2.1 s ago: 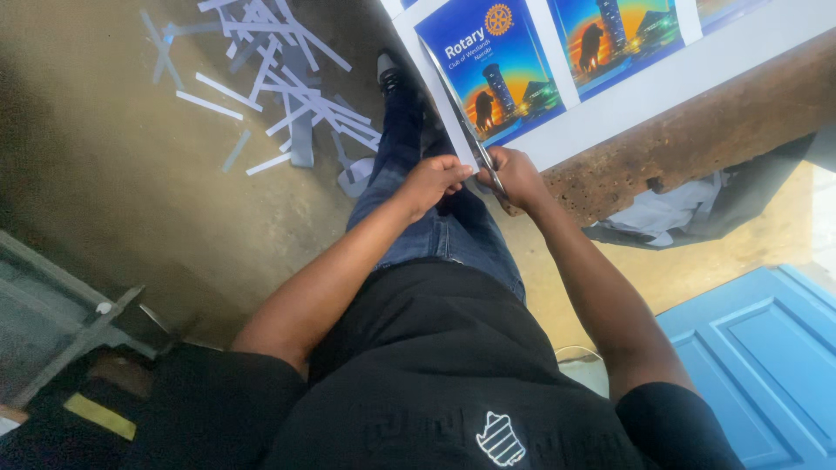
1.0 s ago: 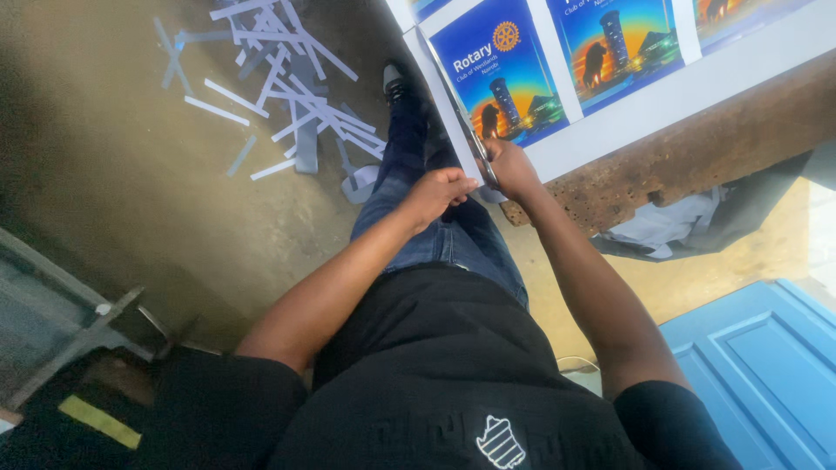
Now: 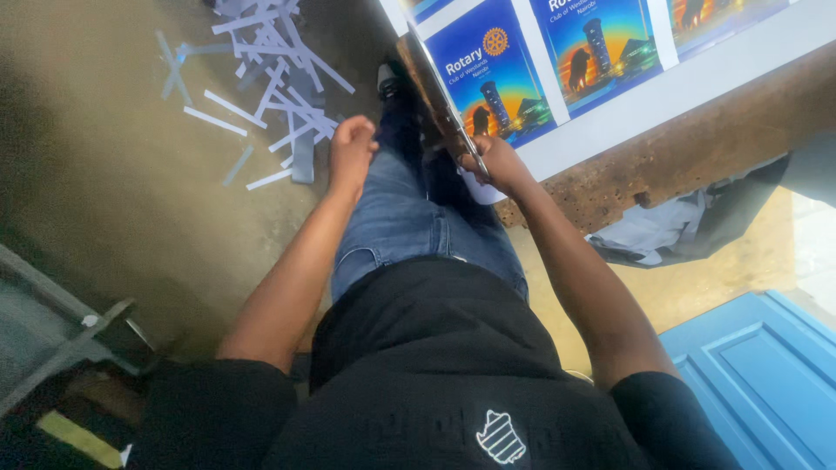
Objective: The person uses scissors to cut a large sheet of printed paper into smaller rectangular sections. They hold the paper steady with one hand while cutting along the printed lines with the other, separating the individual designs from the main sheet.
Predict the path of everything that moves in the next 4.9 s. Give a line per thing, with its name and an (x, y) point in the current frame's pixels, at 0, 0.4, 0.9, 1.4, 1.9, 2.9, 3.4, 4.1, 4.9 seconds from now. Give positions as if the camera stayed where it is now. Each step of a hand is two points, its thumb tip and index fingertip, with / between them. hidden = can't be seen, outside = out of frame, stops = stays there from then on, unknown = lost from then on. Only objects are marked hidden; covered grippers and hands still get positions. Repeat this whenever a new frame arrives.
large metal scissors: (461, 131) (460, 122) (458, 126) (447, 102) (439, 96) (424, 60) (415, 42) (408, 24) (400, 8)
sheet of printed Rotary designs: (604, 70) (590, 58) (584, 46) (581, 43) (579, 36) (570, 24) (570, 11) outside outside
white paper strip: hidden (392, 15) (395, 36) (395, 39) (395, 40) (397, 44) (396, 41) (397, 38) (399, 33)
left hand: (371, 128)/(367, 121) (407, 33)/(407, 49) (407, 48)/(409, 56) (410, 55)/(411, 63) (412, 51)/(411, 60) (409, 49)/(406, 57) (409, 48)/(408, 58) (405, 43)/(403, 53) (403, 44)/(403, 54)
right hand: (461, 162)/(466, 159) (461, 157)/(463, 160) (454, 158)/(469, 160) (442, 141)/(455, 142) (441, 136)/(452, 138) (421, 96)/(432, 96) (413, 76)/(423, 76) (396, 58)/(414, 56) (396, 35)/(403, 37)

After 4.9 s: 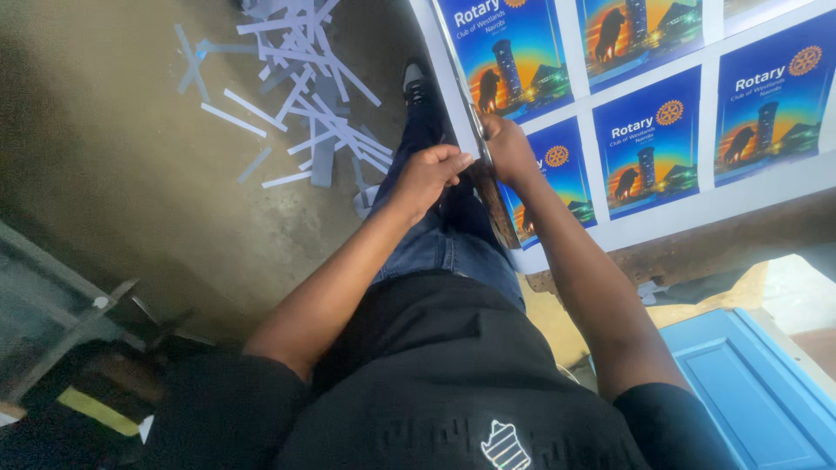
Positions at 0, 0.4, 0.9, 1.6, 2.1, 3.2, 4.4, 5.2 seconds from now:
large metal scissors: (472, 112) (471, 106) (469, 104) (467, 92) (469, 94) (456, 72) (451, 57) (438, 26)
sheet of printed Rotary designs: (630, 112) (632, 103) (634, 91) (666, 80) (666, 80) (638, 35) (636, 27) (633, 7)
white paper strip: (444, 78) (443, 75) (447, 81) (421, 34) outside stops
left hand: (476, 157)/(471, 159) (472, 158)/(470, 161) (469, 163)/(466, 166) (445, 142)/(443, 145) (400, 58)/(392, 49) outside stops
right hand: (465, 139)/(470, 136) (466, 136)/(470, 132) (461, 139)/(472, 137) (462, 124)/(470, 117) (466, 129)/(475, 131) (458, 115)/(458, 114) (441, 98)/(458, 97) (429, 67)/(442, 67)

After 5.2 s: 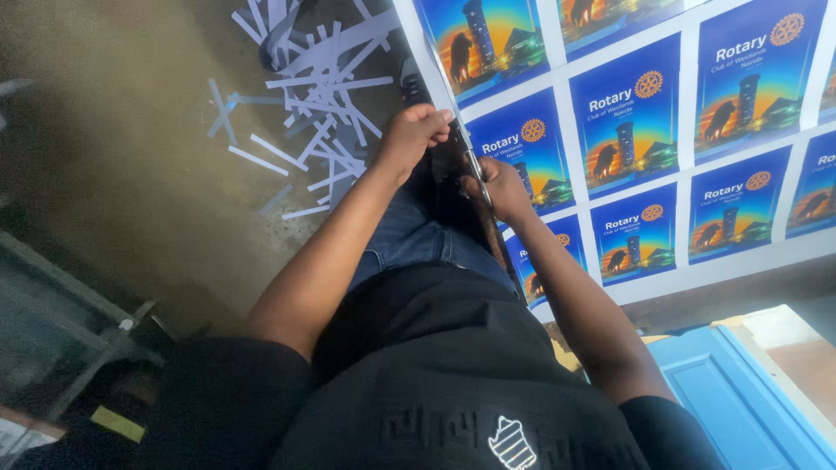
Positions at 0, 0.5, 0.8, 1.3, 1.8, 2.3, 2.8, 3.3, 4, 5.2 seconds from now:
large metal scissors: (469, 150) (461, 130) (463, 127) (456, 108) (452, 90) (446, 71) (446, 67) (475, 183) (549, 296) (602, 324)
sheet of printed Rotary designs: (627, 136) (628, 126) (631, 121) (634, 114) (634, 105) (633, 95) (635, 92) (660, 119) (669, 226) (657, 251)
white paper strip: (423, 56) (419, 46) (417, 40) (414, 36) (413, 28) (412, 20) (412, 23) hidden hidden hidden
left hand: (450, 113)/(447, 125) (451, 118)/(447, 130) (451, 118)/(445, 129) (453, 118)/(445, 131) (452, 117)/(444, 128) (451, 119)/(445, 130) (448, 123)/(440, 136) (376, 111)/(371, 108) (509, 222)/(497, 208) (540, 287)/(532, 281)
right hand: (460, 183)/(471, 180) (454, 161)/(465, 161) (455, 159)/(465, 158) (444, 142)/(456, 138) (441, 122)/(451, 117) (439, 102)/(444, 101) (440, 101)/(443, 97) (477, 222)/(487, 215) (536, 329)/(542, 330) (605, 364)/(608, 359)

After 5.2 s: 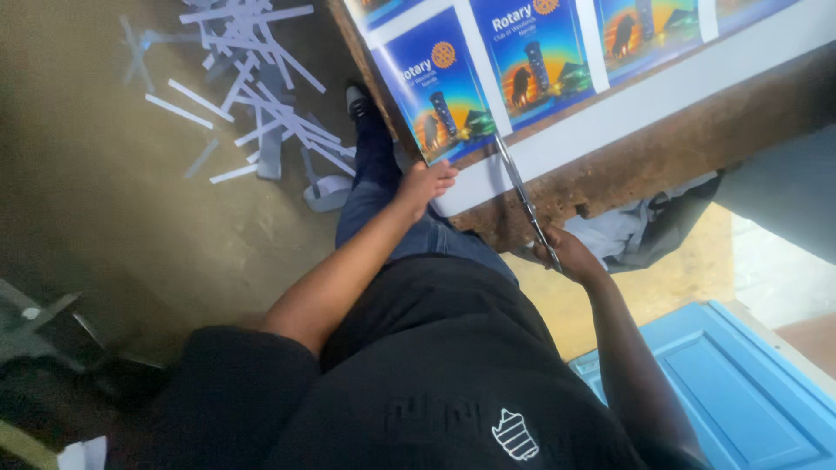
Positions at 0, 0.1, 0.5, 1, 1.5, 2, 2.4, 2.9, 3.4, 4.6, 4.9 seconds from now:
large metal scissors: (525, 202) (532, 210) (524, 195) (520, 192) (520, 195) (520, 195) (515, 179) (511, 172) (506, 161) (498, 129) (497, 130)
sheet of printed Rotary designs: (555, 55) (561, 63) (552, 83) (548, 85) (548, 85) (548, 83) (546, 81) (545, 76) (543, 75) stops
right hand: (532, 251)/(538, 248) (539, 257)/(544, 253) (526, 239)/(531, 236) (521, 230)/(527, 228) (516, 230)/(526, 230) (513, 228)/(524, 231) (506, 212)/(518, 216) (504, 205)/(516, 210) (495, 192)/(513, 199) (482, 163)/(503, 171) (480, 163)/(501, 169)

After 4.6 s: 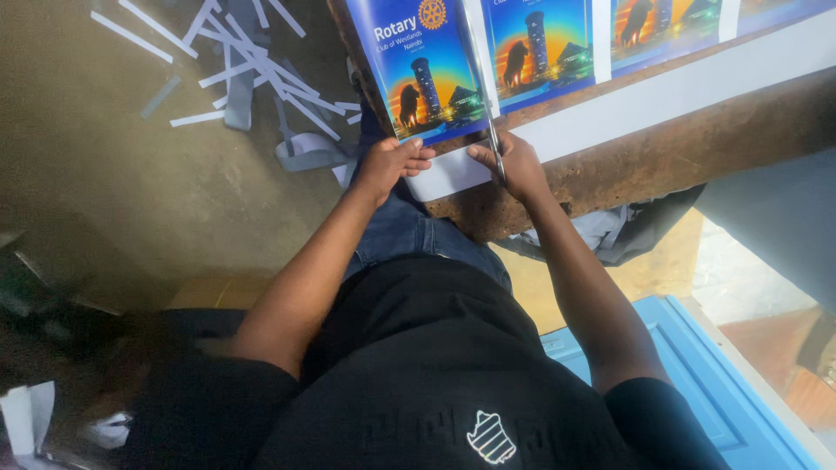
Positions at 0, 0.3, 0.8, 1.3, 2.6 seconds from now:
large metal scissors: (487, 108) (487, 109) (484, 96) (483, 88) (476, 64)
right hand: (466, 145)/(488, 156) (464, 145)/(486, 153) (456, 131)/(484, 141) (457, 125)/(483, 135) (449, 104)/(479, 114)

